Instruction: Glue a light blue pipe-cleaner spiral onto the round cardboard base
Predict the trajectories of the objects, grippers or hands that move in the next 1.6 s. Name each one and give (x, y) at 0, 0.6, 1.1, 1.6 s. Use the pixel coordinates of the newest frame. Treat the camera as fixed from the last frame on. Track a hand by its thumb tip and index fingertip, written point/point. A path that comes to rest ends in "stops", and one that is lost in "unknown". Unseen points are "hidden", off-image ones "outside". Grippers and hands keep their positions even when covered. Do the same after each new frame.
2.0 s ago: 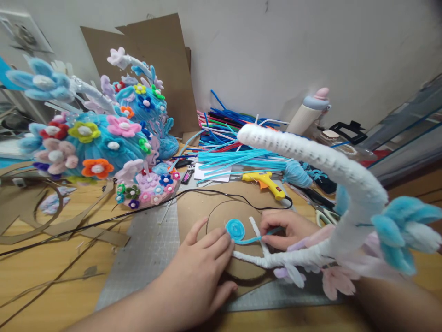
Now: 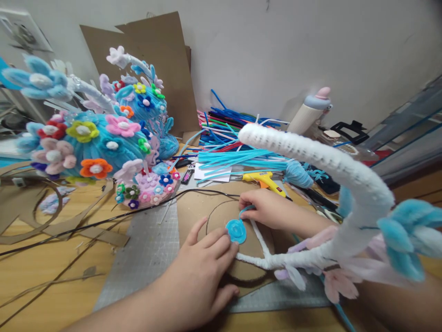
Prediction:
right hand: (243, 216)/(243, 213) (238, 215)/(237, 212) (238, 217)/(232, 217) (244, 215)/(236, 213)

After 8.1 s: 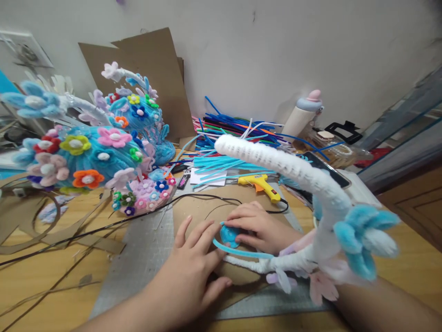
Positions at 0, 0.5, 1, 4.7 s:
left hand: (228, 277)/(228, 257) (233, 284)/(228, 260) (233, 288)/(226, 263) (226, 244)/(232, 240)

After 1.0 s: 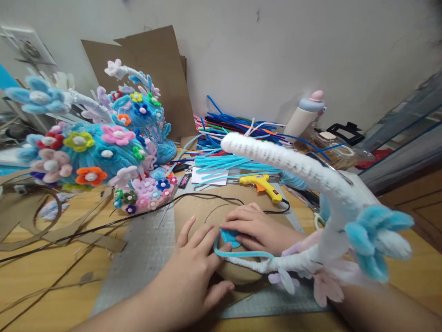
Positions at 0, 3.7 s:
left hand: (235, 288)/(228, 262) (227, 244)/(234, 240)

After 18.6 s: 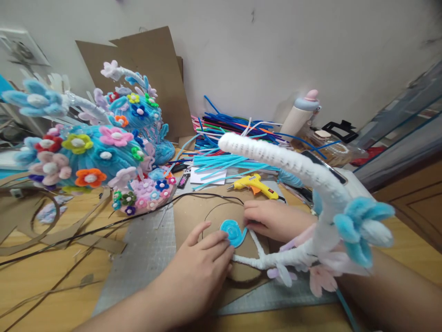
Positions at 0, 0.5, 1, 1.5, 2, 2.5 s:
left hand: (233, 263)/(239, 253) (247, 291)/(244, 249) (247, 289)/(242, 253) (242, 286)/(239, 251) stops

